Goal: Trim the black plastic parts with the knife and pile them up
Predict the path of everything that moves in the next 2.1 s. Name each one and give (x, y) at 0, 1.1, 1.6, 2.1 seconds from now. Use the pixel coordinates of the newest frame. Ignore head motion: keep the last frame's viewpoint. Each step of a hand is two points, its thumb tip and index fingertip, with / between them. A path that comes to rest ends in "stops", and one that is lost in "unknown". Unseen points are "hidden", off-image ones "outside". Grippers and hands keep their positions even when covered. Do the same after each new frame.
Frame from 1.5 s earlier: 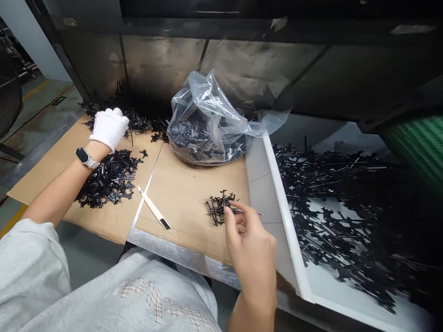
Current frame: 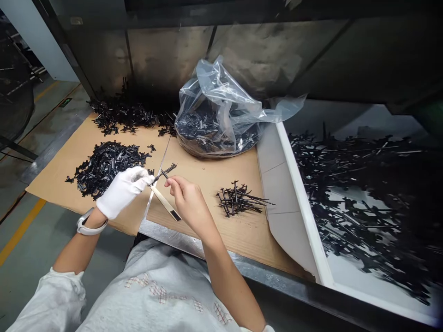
black plastic sprue: (163, 173) (150, 165) (141, 172) (188, 202)
left hand: (154, 179)/(146, 183) (115, 158)/(118, 153) (136, 165)/(133, 155) unknown
right hand: (170, 179)/(165, 192) (146, 160)/(146, 171) (136, 173)/(137, 182) (193, 204)/(195, 217)

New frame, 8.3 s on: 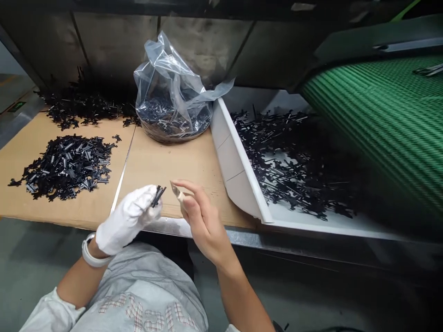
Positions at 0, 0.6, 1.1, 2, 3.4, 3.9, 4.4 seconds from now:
utility knife with cream handle: (179, 195) (181, 220) (182, 221) (180, 218) (178, 222) (168, 227) (166, 229)
small black plastic part: (158, 196) (167, 213) (166, 214) (166, 211) (165, 217) (161, 225) (162, 229)
left hand: (160, 190)/(155, 206) (170, 205)/(161, 226) (172, 209)/(169, 221) (168, 205)/(167, 220) (167, 212)/(162, 216) (164, 206)/(165, 224) unknown
right hand: (180, 196)/(166, 185) (176, 228)/(168, 193) (176, 231)/(169, 194) (176, 227)/(168, 192) (170, 230)/(164, 200) (171, 234)/(156, 207) (168, 236)/(154, 209)

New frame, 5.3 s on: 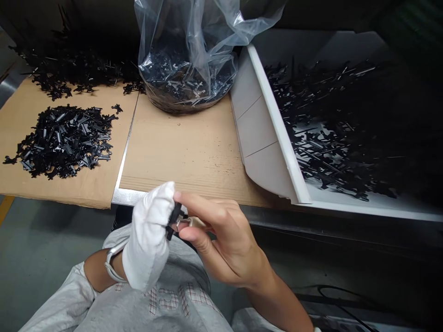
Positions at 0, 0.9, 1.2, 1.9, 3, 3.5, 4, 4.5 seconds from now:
utility knife with cream handle: (190, 221) (206, 207) (222, 192) (219, 190) (224, 182) (186, 204) (186, 207) (215, 201)
small black plastic part: (174, 219) (176, 208) (169, 203) (180, 195) (197, 165) stops
small black plastic part: hidden hidden hidden hidden hidden (174, 197) (173, 206) (180, 207)
left hand: (170, 205)/(178, 185) (173, 200)/(176, 182) (184, 180)/(168, 213) (176, 171)/(178, 186) (111, 143)/(108, 145) (180, 191)/(180, 202) (184, 199)/(179, 217) (190, 197)/(176, 213)
right hand: (176, 229)/(164, 195) (172, 222)/(173, 196) (192, 184)/(183, 187) (184, 182)/(195, 192) (209, 181)/(197, 179) (181, 206)/(172, 175) (178, 210)/(169, 186) (177, 206)/(175, 192)

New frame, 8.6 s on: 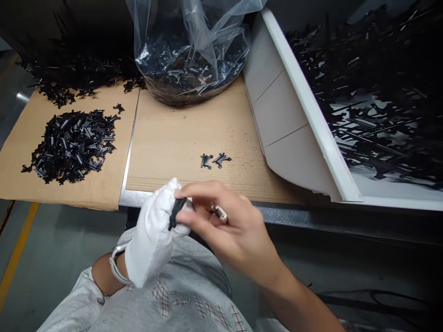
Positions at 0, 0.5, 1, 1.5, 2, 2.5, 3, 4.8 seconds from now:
utility knife with cream handle: (217, 211) (229, 205) (247, 169) (255, 169) (184, 180) (212, 193) (210, 202) (193, 217)
small black plastic part: (176, 211) (180, 193) (214, 166) (217, 160) stops
small black plastic part: hidden hidden hidden (99, 167) (154, 182) (184, 200) (180, 187) (185, 209)
left hand: (188, 207)/(180, 187) (160, 190)/(173, 192) (117, 166)/(110, 159) (95, 167)/(94, 165) (158, 184)/(158, 188) (181, 183)/(188, 214) (184, 183)/(183, 183) (189, 217)/(187, 215)
right hand: (176, 214)/(173, 199) (184, 197)/(189, 196) (216, 171)/(218, 173) (227, 168)/(235, 163) (151, 182)/(153, 180) (184, 184)/(187, 190) (179, 193)/(180, 178) (186, 224)/(170, 181)

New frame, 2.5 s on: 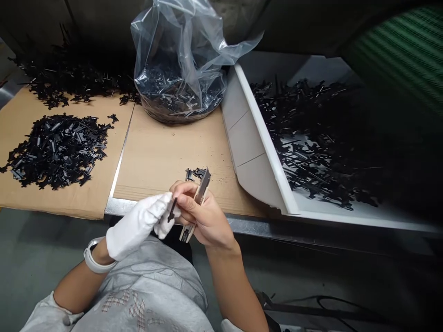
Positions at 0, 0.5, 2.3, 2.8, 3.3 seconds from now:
utility knife with cream handle: (196, 203) (194, 211) (181, 224) (184, 224) (183, 220)
small black plastic part: (172, 208) (169, 197) (172, 217) (174, 219) hidden
left hand: (171, 193)/(174, 222) (172, 194)/(171, 193) (175, 224)/(174, 223) (177, 227)/(175, 229) unknown
right hand: (174, 194)/(175, 200) (169, 202)/(169, 188) (174, 230)/(163, 190) (176, 230)/(161, 195) (176, 228)/(159, 195)

